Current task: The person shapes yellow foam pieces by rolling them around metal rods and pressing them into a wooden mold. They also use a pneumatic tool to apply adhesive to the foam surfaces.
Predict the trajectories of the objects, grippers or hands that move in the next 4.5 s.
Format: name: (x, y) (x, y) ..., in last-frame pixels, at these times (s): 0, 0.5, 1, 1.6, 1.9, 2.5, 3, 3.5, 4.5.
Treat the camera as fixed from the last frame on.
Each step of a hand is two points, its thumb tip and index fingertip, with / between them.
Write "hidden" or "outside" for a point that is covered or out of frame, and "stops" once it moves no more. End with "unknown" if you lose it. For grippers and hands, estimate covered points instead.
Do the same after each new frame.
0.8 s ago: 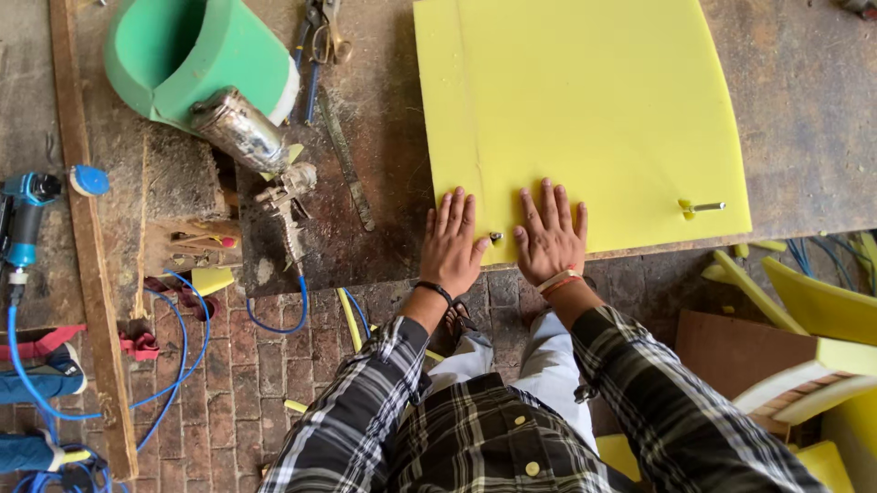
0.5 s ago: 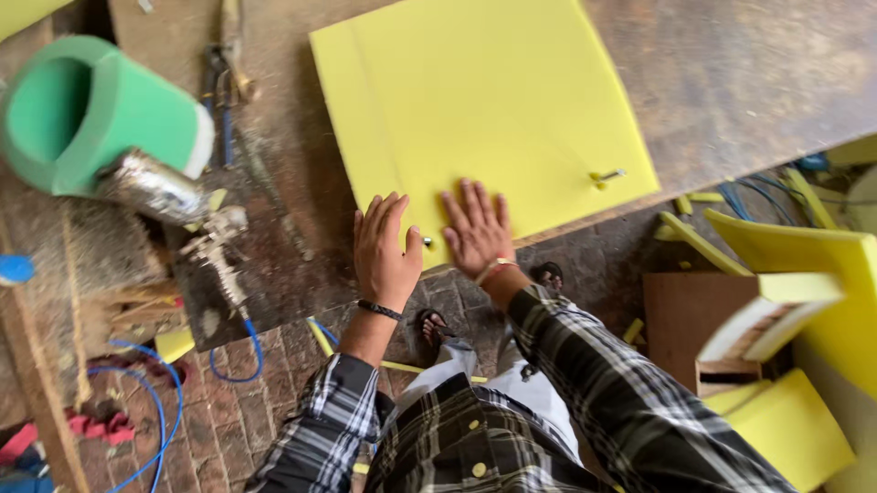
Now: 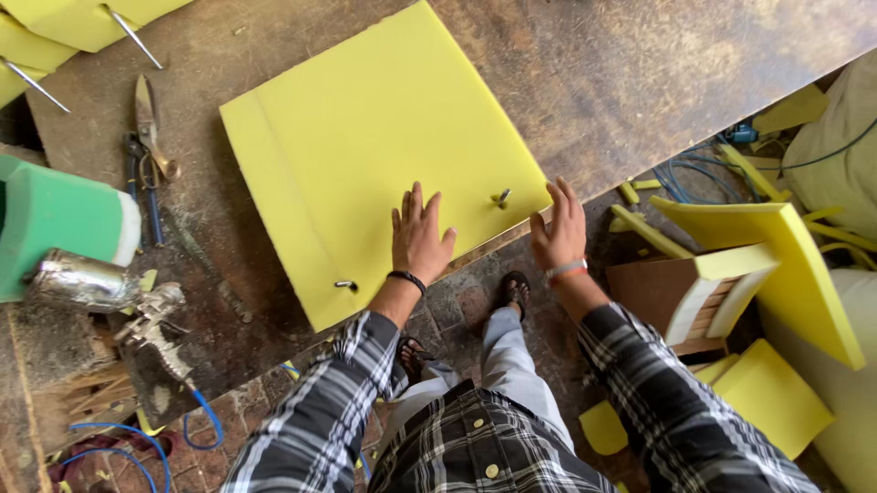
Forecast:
yellow foam panel with metal rods: (378, 164) (378, 164) (378, 164) (378, 164) (378, 164) (378, 164) (382, 159) (360, 124) (422, 171)
left hand: (451, 229)/(434, 191) (449, 203)/(417, 168) (443, 198)/(409, 167) (380, 249)/(380, 234) (329, 283)/(290, 225) (353, 309)/(318, 231) (342, 286)/(308, 276) (276, 205)/(324, 213) (355, 275)/(349, 266)
right hand: (531, 214)/(545, 182) (474, 158)/(480, 118) (461, 157)/(471, 118) (438, 140)/(451, 111) (372, 269)/(362, 210) (366, 272)/(366, 214) (366, 274)/(374, 221) (446, 199)/(446, 154) (495, 229)/(488, 228)

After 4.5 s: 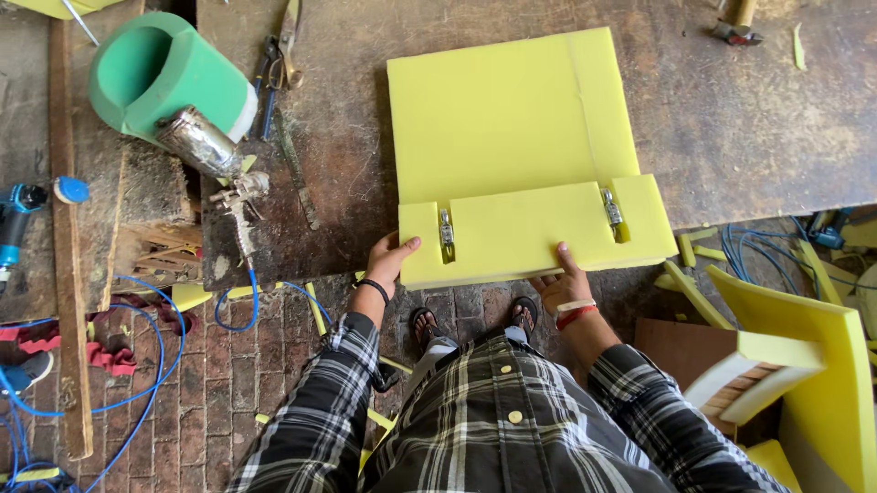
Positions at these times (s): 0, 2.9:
yellow foam panel with metal rods: (518, 162) (502, 152)
left hand: (422, 235)/(416, 226) outside/(206, 479)
right hand: (564, 239)/(554, 237) (467, 272)/(463, 259)

